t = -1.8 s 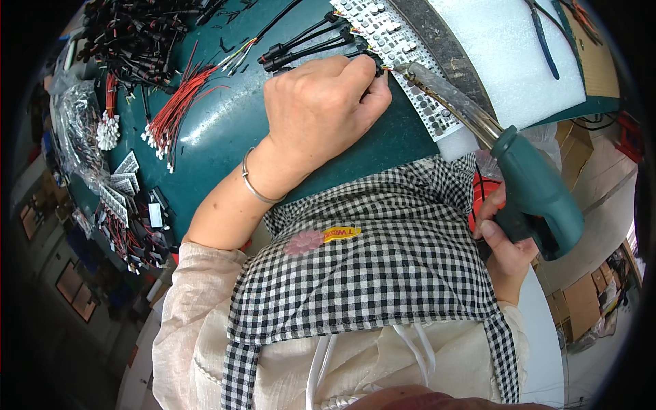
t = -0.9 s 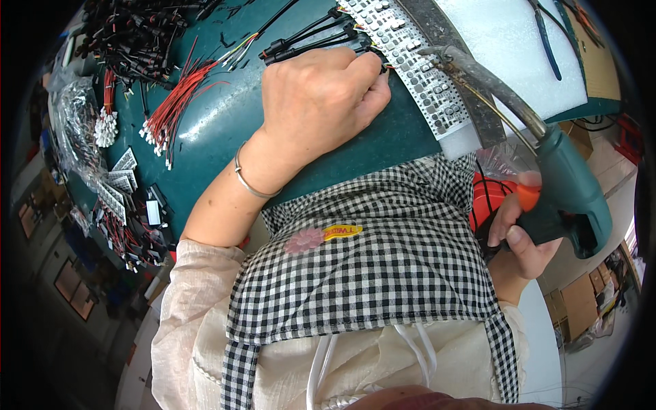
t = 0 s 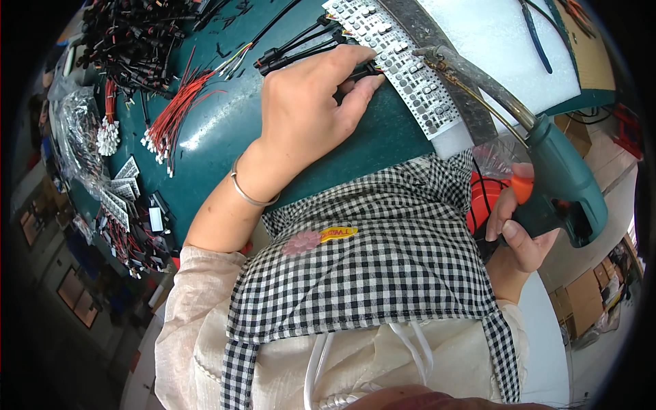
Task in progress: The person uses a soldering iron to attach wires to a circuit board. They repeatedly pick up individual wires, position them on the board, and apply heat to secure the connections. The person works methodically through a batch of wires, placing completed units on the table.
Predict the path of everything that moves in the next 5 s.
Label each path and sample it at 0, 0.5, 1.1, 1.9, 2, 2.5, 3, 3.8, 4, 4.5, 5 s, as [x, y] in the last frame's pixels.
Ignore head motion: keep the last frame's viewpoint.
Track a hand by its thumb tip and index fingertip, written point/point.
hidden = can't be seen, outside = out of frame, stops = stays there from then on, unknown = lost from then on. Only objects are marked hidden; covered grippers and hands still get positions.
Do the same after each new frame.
green soldering gun: [554, 162] [555, 165] [533, 175] [518, 170] [513, 172] [536, 167] [563, 160] [581, 147] [578, 140] [568, 101] [551, 66]
short black connector cable: [357, 74] [359, 78] [355, 78] [356, 75] [356, 76] [359, 76] [357, 76] [331, 92] stops
short black connector cable: hidden hidden hidden hidden hidden hidden hidden [215, 3] outside [366, 22] [443, 128]
left hand: [369, 79]/[367, 60] [370, 85]/[375, 70] [378, 77]/[375, 67] [375, 78]/[378, 66] [375, 79]/[378, 67] [379, 77]/[380, 69] [375, 75]/[375, 67] [265, 35]/[262, 29] outside [361, 25]/[385, 13] [434, 129]/[448, 115]
right hand: [510, 218]/[523, 156] [509, 221]/[522, 158] [493, 228]/[505, 174] [478, 223]/[496, 184] [475, 224]/[491, 190] [492, 221]/[508, 170] [516, 218]/[530, 154] [531, 208]/[544, 140] [529, 206]/[542, 136] [519, 173]/[531, 104] [465, 125]/[495, 70]

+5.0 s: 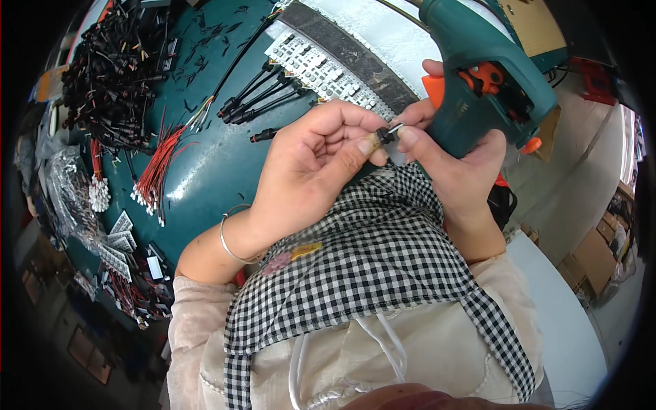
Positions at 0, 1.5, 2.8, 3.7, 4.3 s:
green soldering gun: [474, 46] [476, 57] [475, 58] [484, 71] [494, 65]
short black connector cable: [377, 138] [370, 172] [368, 151] [368, 141] [363, 154]
left hand: [373, 141]/[385, 125] [381, 148]/[400, 159] [377, 155]/[374, 138] [378, 144]/[372, 133] [372, 164]/[362, 148]
right hand: [404, 129]/[422, 70] [410, 144]/[429, 74] [399, 148]/[425, 78] [410, 144]/[437, 85] [436, 140]/[453, 82]

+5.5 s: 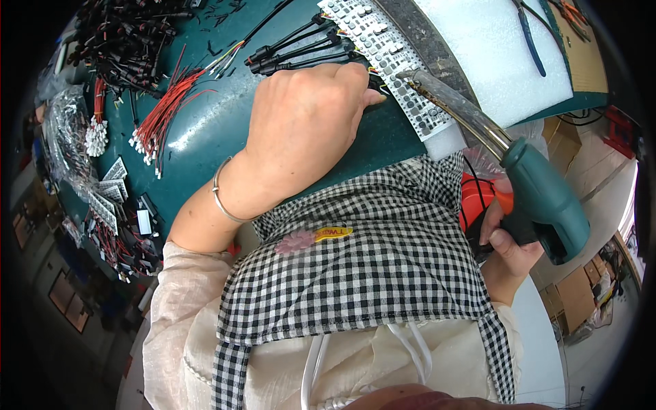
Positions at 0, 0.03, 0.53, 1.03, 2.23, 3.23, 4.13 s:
green soldering gun: [535, 182] [535, 183] [523, 171] [531, 169] [541, 178] [526, 180] [549, 176]
right hand: [492, 232]/[508, 175] [491, 232]/[507, 175] [479, 223]/[502, 172] [493, 222]/[505, 167] [496, 234]/[513, 178] [482, 231]/[505, 184] [509, 228]/[519, 168]

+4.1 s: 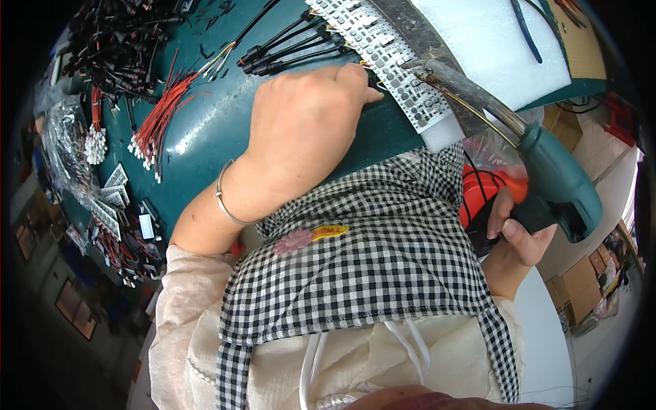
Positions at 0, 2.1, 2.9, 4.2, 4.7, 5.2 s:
green soldering gun: [550, 164] [516, 176] [517, 176] [545, 186] [541, 189] [527, 189]
short black connector cable: [371, 79] [371, 82] [373, 83] [371, 80] [369, 90] [359, 96]
right hand: [511, 219]/[520, 157] [475, 223]/[490, 190] [476, 224]/[496, 182] [502, 237]/[516, 178] [491, 244]/[509, 186] [482, 235]/[500, 186]

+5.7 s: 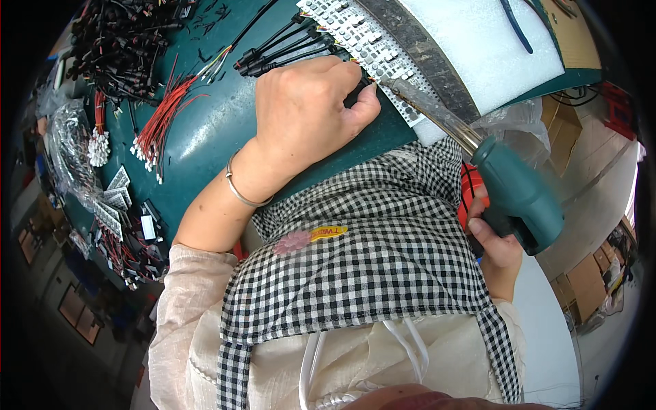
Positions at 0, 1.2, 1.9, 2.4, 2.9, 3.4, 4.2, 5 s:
green soldering gun: [506, 179] [552, 149] [558, 82] [559, 84] [570, 52] [527, 49] [520, 43] [510, 31]
short black connector cable: [354, 94] [356, 79] [295, 113] stops
short black connector cable: hidden hidden hidden [142, 35] [395, 92] [373, 124] [382, 137] [389, 123]
left hand: [362, 87]/[347, 87] [363, 87]/[346, 88] [175, 34]/[176, 25] [136, 22]/[134, 19] [351, 71]/[352, 76] [408, 129]/[414, 123] [416, 142]/[414, 129] [404, 129]/[397, 125]
right hand: [469, 222]/[484, 180] [506, 211]/[514, 142] [509, 148]/[530, 88] [508, 149]/[522, 82] [483, 111]/[518, 45] [437, 128]/[475, 54] [436, 126]/[468, 55] [430, 122]/[453, 52]

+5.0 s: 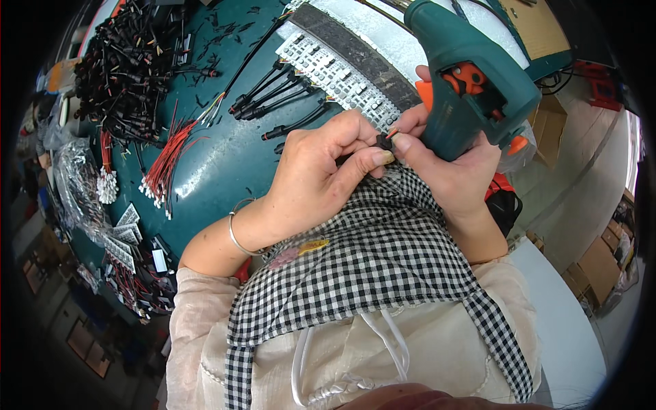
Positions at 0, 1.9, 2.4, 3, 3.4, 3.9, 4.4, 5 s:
green soldering gun: [459, 46] [482, 64] [489, 58] [529, 168] [515, 169] [498, 161] [526, 147] [524, 171]
short black connector cable: [364, 150] [376, 141] [377, 158] [346, 126] stops
left hand: [379, 153]/[372, 150] [374, 138]/[371, 144] [382, 163]/[365, 158] [352, 140]/[334, 142] [354, 140]/[336, 140] [355, 139]/[336, 139] [356, 139]/[338, 139] [352, 136]/[336, 138]
right hand: [398, 143]/[412, 77] [413, 146]/[431, 82] [428, 141]/[441, 79] [501, 228]/[503, 166] [489, 226]/[492, 175] [475, 220]/[486, 171] [501, 212]/[501, 155] [493, 234]/[503, 171]

